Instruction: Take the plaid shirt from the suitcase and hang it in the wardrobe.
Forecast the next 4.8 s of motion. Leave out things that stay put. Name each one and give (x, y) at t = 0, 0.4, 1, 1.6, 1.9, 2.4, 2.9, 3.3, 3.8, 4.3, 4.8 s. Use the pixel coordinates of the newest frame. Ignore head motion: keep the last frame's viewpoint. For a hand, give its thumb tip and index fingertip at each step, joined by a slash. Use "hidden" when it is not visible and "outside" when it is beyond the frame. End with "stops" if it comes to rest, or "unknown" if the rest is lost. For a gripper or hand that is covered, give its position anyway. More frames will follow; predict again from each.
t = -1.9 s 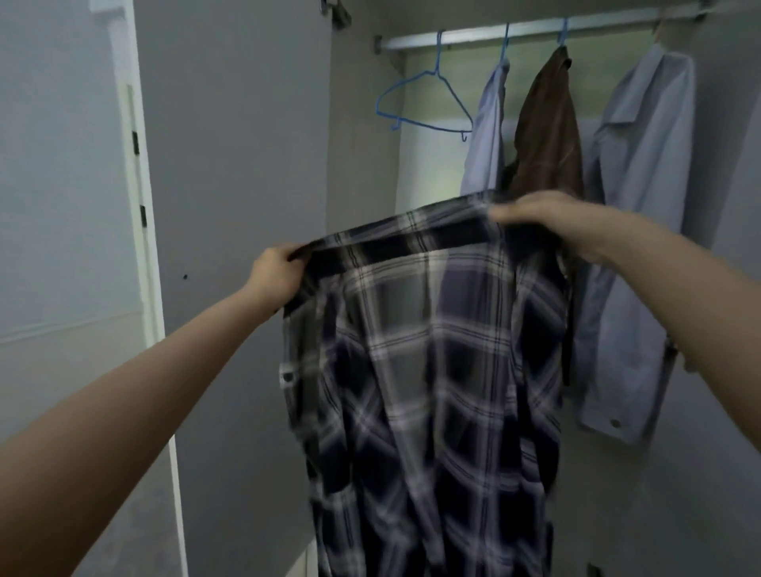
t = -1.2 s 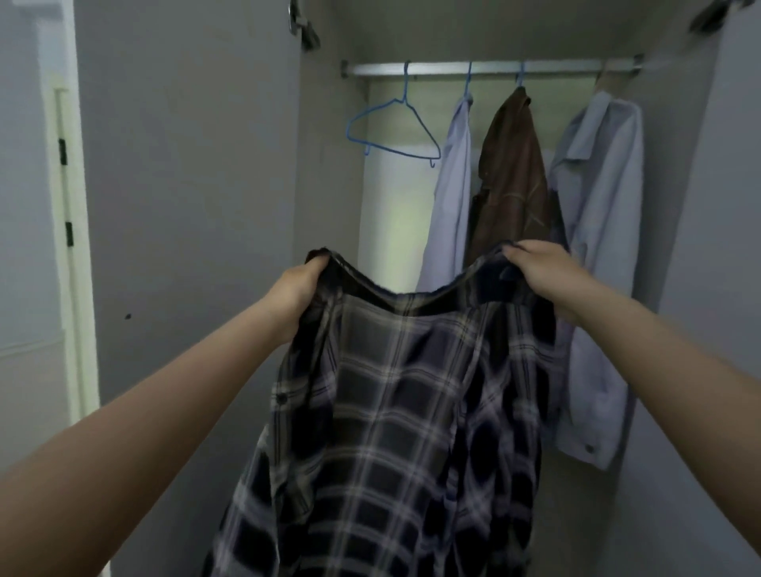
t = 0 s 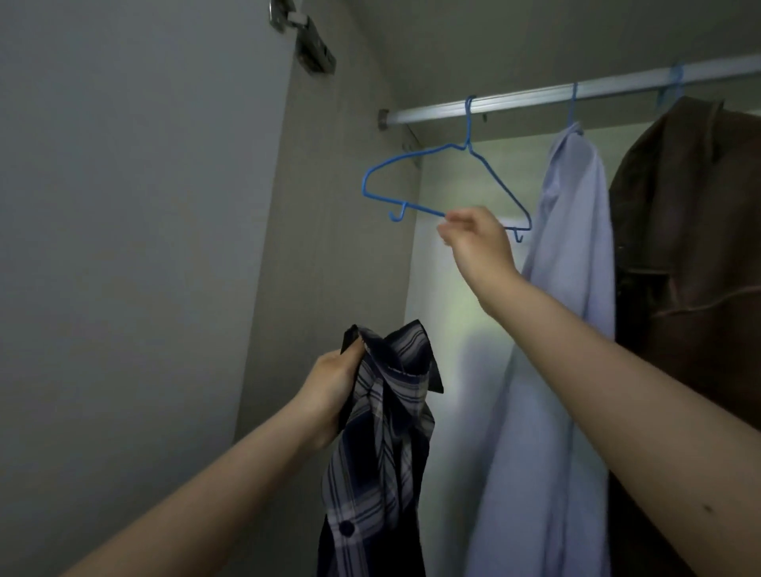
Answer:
dark plaid shirt: (380, 458) (372, 381) (394, 387) outside outside hidden hidden hidden hidden hidden hidden
blue wire hanger: (452, 178) (447, 176) (472, 156) (449, 312) (383, 467) hidden hidden hidden hidden hidden hidden
left hand: (375, 332)/(387, 366) (363, 292)/(380, 311) (375, 305)/(389, 320) (353, 445)/(378, 464) outside unknown
right hand: (442, 226)/(441, 215) (398, 135)/(428, 148) (423, 172)/(420, 157) (445, 336)/(436, 331) outside unknown

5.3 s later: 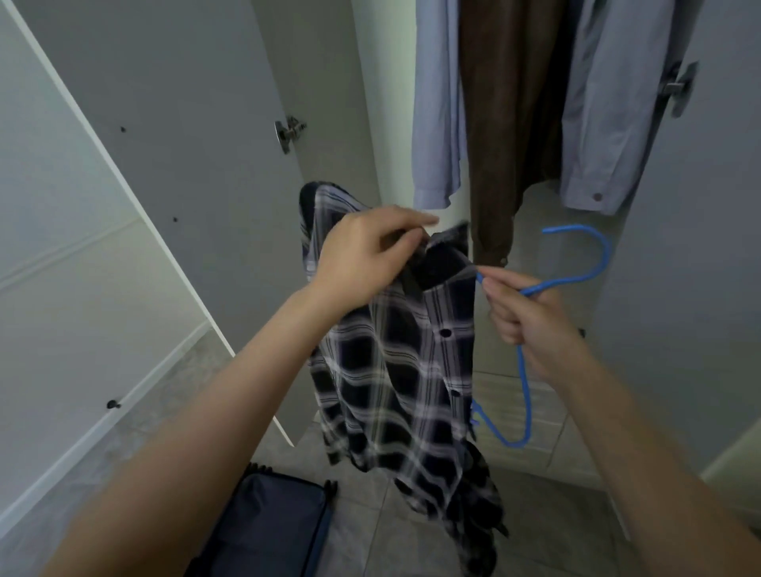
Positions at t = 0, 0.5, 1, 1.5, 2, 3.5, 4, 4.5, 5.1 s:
dark plaid shirt: (398, 369) (390, 361) (338, 356) (348, 355) (359, 345) (417, 327) (413, 330) (419, 294) (377, 178)
blue wire hanger: (482, 327) (471, 296) (404, 183) (432, 174) (388, 152) (387, 186) (374, 181) (382, 129) outside
left hand: (415, 224)/(434, 213) (390, 232)/(381, 235) (297, 167)/(297, 188) (311, 156)/(321, 178) (275, 165)/(285, 187) (296, 200)/(290, 221) (320, 168)/(327, 162) (304, 189)/(335, 193) (294, 99)/(281, 71)
right hand: (483, 282)/(470, 267) (540, 242)/(486, 257) (485, 311)/(472, 297) (388, 295)/(378, 303) (439, 294)/(452, 302) (497, 120)/(484, 123) (478, 162)/(467, 162) (488, 134)/(482, 135) (457, 4)/(442, 11)

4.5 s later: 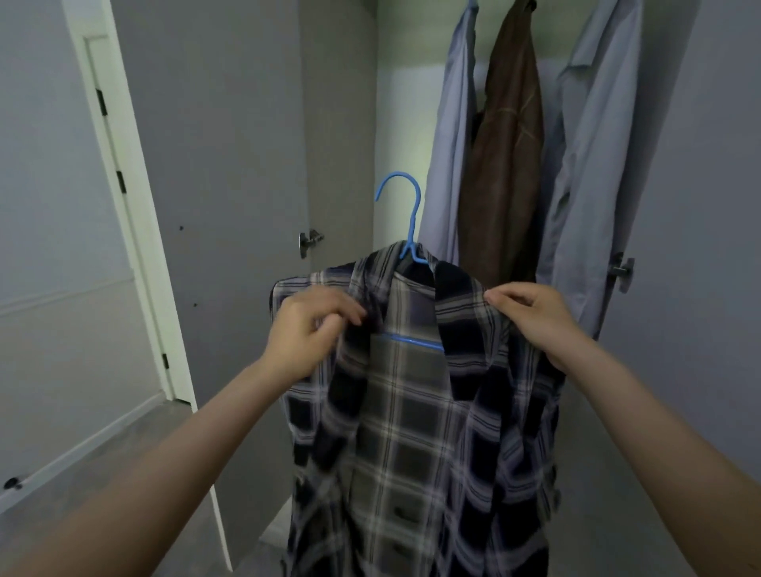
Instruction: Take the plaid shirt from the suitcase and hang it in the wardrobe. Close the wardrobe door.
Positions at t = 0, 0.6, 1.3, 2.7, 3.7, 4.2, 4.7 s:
dark plaid shirt: (416, 416) (399, 315) (414, 198) (426, 155) (388, 180) stops
blue wire hanger: (411, 285) (405, 191) (384, 96) (426, 8) outside stops
left hand: (337, 314)/(360, 319) (334, 235)/(326, 212) (360, 172)/(358, 161) (388, 165)/(389, 156) (345, 225)/(351, 214) (261, 253)/(265, 237) (228, 350)/(214, 329)
right hand: (485, 292)/(481, 293) (468, 202)/(457, 206) (425, 75)/(416, 87) (433, 30)/(430, 33) (418, 126)/(420, 133) (426, 255)/(422, 249) (518, 353)/(512, 341)

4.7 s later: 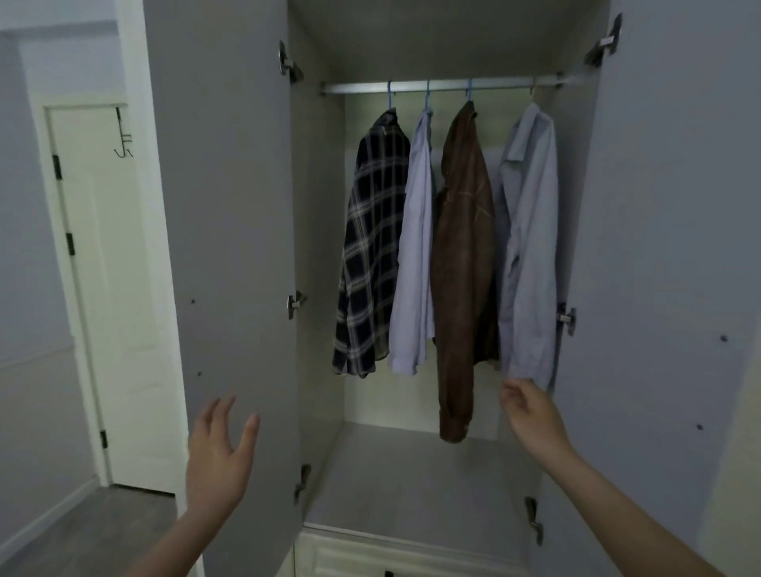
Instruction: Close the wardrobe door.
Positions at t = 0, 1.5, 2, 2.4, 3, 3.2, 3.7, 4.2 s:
white wardrobe door: (232, 274) (231, 281) (250, 288) (320, 279) (349, 281) (349, 274) (353, 287) (348, 306)
white wardrobe door: (660, 285) (664, 312) (595, 305) (498, 279) (503, 285) (501, 277) (489, 289) (477, 298)
left hand: (251, 416)/(231, 397) (237, 379)/(184, 390) (290, 398)/(252, 395) (341, 393)/(343, 379) (392, 377)/(371, 337) (393, 367)/(375, 334) (407, 352)/(390, 324) (407, 352)/(392, 325)
right hand: (505, 395)/(498, 385) (635, 411)/(664, 406) (513, 416)/(539, 402) (438, 382)/(470, 353) (446, 360)/(473, 331) (439, 352)/(463, 324) (434, 341)/(454, 321) (435, 342)/(455, 319)

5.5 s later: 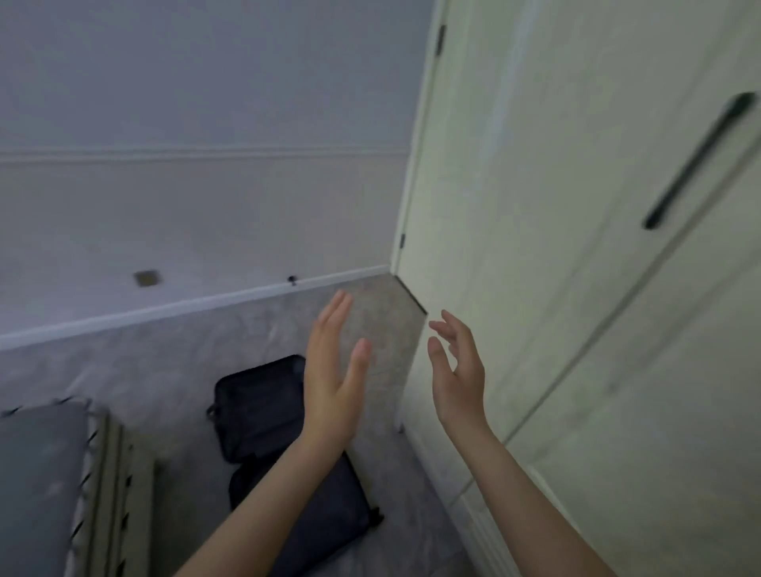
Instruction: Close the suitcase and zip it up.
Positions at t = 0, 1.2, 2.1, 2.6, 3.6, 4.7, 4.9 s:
blue wheeled suitcase: (285, 458) (285, 458) (295, 486) (295, 491) (311, 517) (307, 540) (305, 540)
left hand: (362, 334)/(351, 295) (228, 452)/(213, 443) outside/(294, 556) outside (266, 486)/(251, 508) (265, 547)/(241, 561) (266, 553)/(240, 560)
right hand: (431, 340)/(437, 313) (327, 418)/(329, 404) (328, 545)/(330, 525) (338, 543)/(335, 546) (314, 468)/(329, 473) (342, 477)/(348, 484) (338, 493)/(347, 489)

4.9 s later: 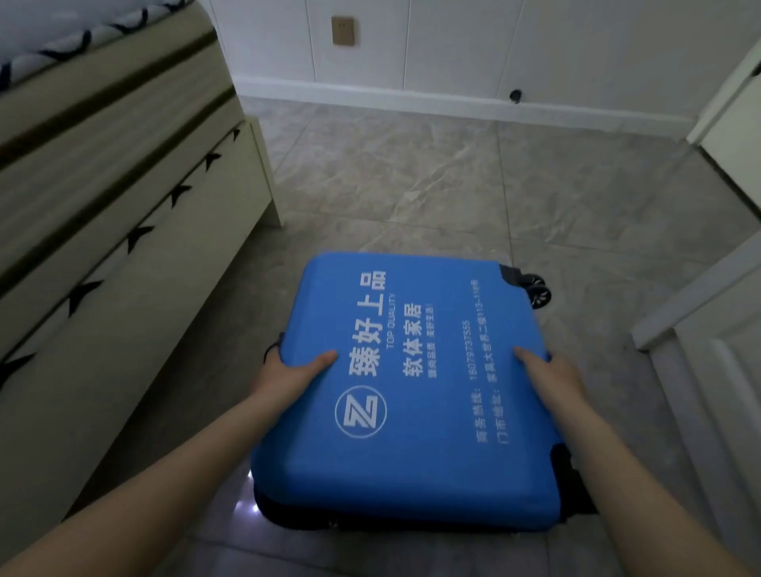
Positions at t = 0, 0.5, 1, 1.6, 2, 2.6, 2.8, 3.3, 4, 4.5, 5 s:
blue wheeled suitcase: (413, 387) (407, 344) (408, 344) (406, 337) (399, 336) (389, 326) (387, 317) (383, 316) (365, 317) (390, 314) (397, 309)
left hand: (337, 350)/(298, 345) (335, 320)/(312, 304) (385, 445)/(412, 365) (382, 450)/(408, 372) (382, 444)/(409, 364) (329, 397)/(354, 333) (287, 329)/(320, 288) (435, 389)/(435, 321) (353, 419)/(381, 337) (325, 304)/(326, 286) (435, 396)/(442, 329)
right hand: (510, 346)/(524, 355) (507, 311)/(513, 296) (398, 518)/(397, 523) (462, 471)/(460, 492) (484, 478)/(489, 504) (466, 470)/(459, 491) (377, 507)/(382, 482) (379, 508)/(388, 500) (501, 436)/(510, 454) (351, 491)/(356, 497) (352, 509)/(362, 490)

